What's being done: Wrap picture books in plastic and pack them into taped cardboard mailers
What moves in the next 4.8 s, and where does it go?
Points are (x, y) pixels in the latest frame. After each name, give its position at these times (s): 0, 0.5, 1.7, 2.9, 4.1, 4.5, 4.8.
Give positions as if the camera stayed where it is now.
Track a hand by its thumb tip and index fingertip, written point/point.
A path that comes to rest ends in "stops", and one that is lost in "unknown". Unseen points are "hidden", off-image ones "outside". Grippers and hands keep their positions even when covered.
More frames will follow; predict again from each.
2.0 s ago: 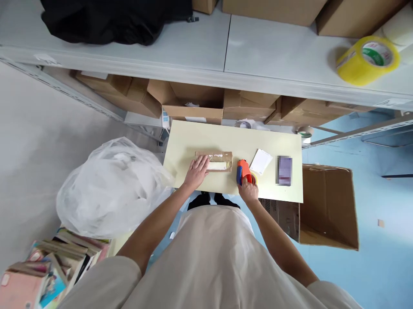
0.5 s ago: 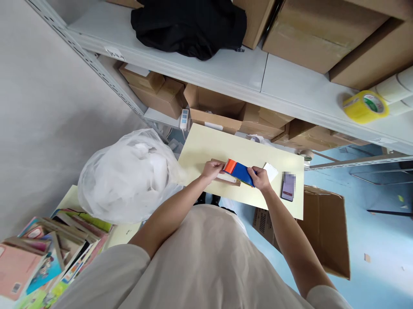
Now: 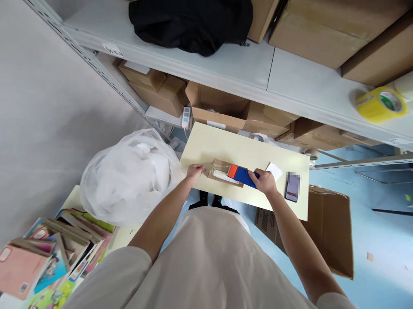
small brown cardboard mailer box: (226, 173) hidden (218, 169) (219, 169) (222, 164) (222, 164) (220, 159)
orange and blue tape dispenser: (242, 175) (243, 175) (249, 175) (258, 177) (258, 184) (256, 184) (255, 179)
right hand: (249, 171)/(254, 179) (250, 171)/(254, 180) (255, 172)/(257, 178) (258, 185)/(258, 183) (244, 180)/(247, 174) (246, 193)/(253, 188) (251, 186)/(250, 184)

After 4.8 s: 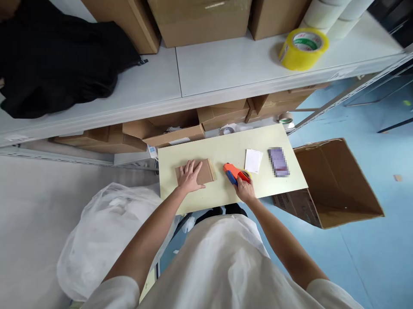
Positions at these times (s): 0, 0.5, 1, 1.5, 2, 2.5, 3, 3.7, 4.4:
small brown cardboard mailer box: (195, 173) (194, 173) (194, 173) (193, 175) (190, 179) (185, 182) (202, 178) (201, 178) (197, 166)
orange and blue tape dispenser: (237, 175) (246, 178) (241, 167) (227, 195) (218, 196) (217, 195) (217, 167) (233, 199) (224, 168)
left hand: (204, 188)/(201, 163) (243, 161)/(240, 164) (233, 160)/(229, 159) (211, 167)/(212, 160) (211, 169)/(217, 160) (198, 182)/(204, 171) (206, 168)/(204, 156) (209, 169)/(206, 157) (207, 171)/(201, 153)
right hand: (235, 185)/(235, 182) (254, 185)/(249, 185) (250, 165)/(246, 176) (233, 191)/(227, 200) (226, 192)/(218, 199) (224, 189)/(217, 191) (222, 157)/(220, 160) (238, 207)/(231, 187) (229, 175)/(223, 163)

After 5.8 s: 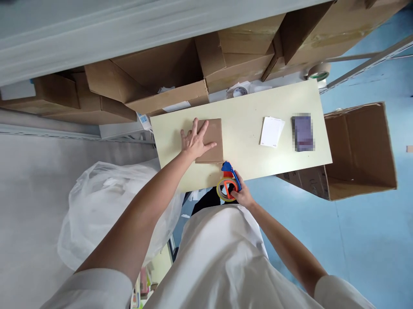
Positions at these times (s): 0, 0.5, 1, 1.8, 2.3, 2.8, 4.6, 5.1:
small brown cardboard mailer box: (205, 142) (201, 146) (202, 151) (202, 154) (207, 151) (212, 155) (221, 154) (221, 154)
orange and blue tape dispenser: (228, 182) (239, 143) (245, 162) (259, 156) (274, 84) outside outside outside
left hand: (215, 144)/(206, 121) (218, 163)/(211, 133) (221, 169)/(224, 137) (197, 160)/(184, 145) (197, 160)/(190, 147) (201, 166)/(186, 150) (244, 158)/(242, 148) (271, 139)/(268, 132)
right hand: (234, 193)/(236, 172) (241, 144)/(237, 134) (258, 165)/(242, 151) (274, 165)/(260, 144) (282, 136)/(281, 93) outside (273, 148)/(268, 146) (276, 140)/(274, 142)

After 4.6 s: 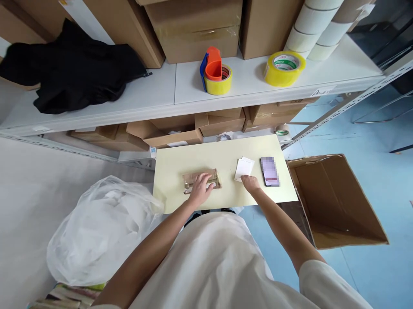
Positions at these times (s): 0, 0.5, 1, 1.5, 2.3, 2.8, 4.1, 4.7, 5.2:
white adhesive label: (244, 169) (244, 167) (241, 168) (241, 166) (233, 168) (228, 162) (189, 183) (177, 197) (178, 197)
left hand: (213, 184)/(213, 176) (237, 172)/(235, 167) (236, 162)/(234, 159) (235, 157)/(235, 158) (234, 160)/(234, 163) (231, 155)/(230, 159) (167, 197)/(174, 194) (145, 214)/(152, 215) (148, 218)/(156, 217)
right hand: (245, 181)/(242, 179) (244, 174)/(245, 176) (246, 180)/(242, 182) (241, 177)/(247, 165) (239, 168)/(239, 171) (242, 170)/(241, 172) (180, 200)/(178, 191) (167, 215)/(164, 206) (167, 217)/(164, 208)

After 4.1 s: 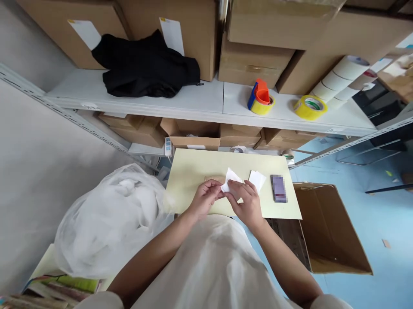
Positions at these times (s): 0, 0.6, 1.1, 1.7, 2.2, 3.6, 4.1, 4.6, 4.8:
white adhesive label: (232, 181) (222, 192) (223, 193) (211, 193) (217, 182) (239, 175) (246, 185) (227, 188) (230, 193)
left hand: (220, 188)/(221, 187) (209, 198)/(208, 201) (211, 202)/(211, 204) (218, 205)/(216, 208) (226, 195)/(226, 201) (212, 160)/(210, 162) (194, 129)/(196, 130) (229, 202)/(228, 195) (215, 196)/(217, 197)
right hand: (228, 194)/(227, 185) (218, 204)/(216, 196) (218, 207)/(216, 198) (217, 211)/(215, 205) (227, 200)/(221, 197) (252, 178)/(250, 182) (252, 186)/(251, 190) (233, 188)/(232, 191) (223, 202)/(221, 200)

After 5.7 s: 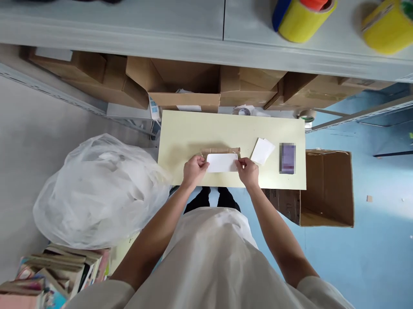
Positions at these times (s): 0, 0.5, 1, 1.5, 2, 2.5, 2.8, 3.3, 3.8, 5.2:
small brown cardboard mailer box: (221, 158) (221, 158) (219, 158) (219, 159) (219, 159) (301, 189) (355, 212) (338, 202) hidden hidden
white adhesive label: (222, 162) (222, 160) (220, 159) (220, 160) (220, 161) (300, 191) (356, 211) hidden hidden hidden
left hand: (208, 164)/(205, 162) (208, 161)/(204, 155) (219, 169)/(219, 154) (205, 163)/(191, 149) (210, 161)/(204, 153) (294, 183)/(287, 164) (354, 203)/(347, 185) (280, 180)/(274, 169) (235, 199)/(226, 194) outside/(102, 306)
right hand: (237, 161)/(237, 163) (234, 159)/(237, 157) (219, 169)/(224, 153) (236, 166)/(248, 156) (237, 163)/(236, 159) (318, 208)/(312, 202) (360, 231)/(353, 223) (309, 195)/(310, 185) (280, 168)/(284, 160) (92, 296)/(91, 293)

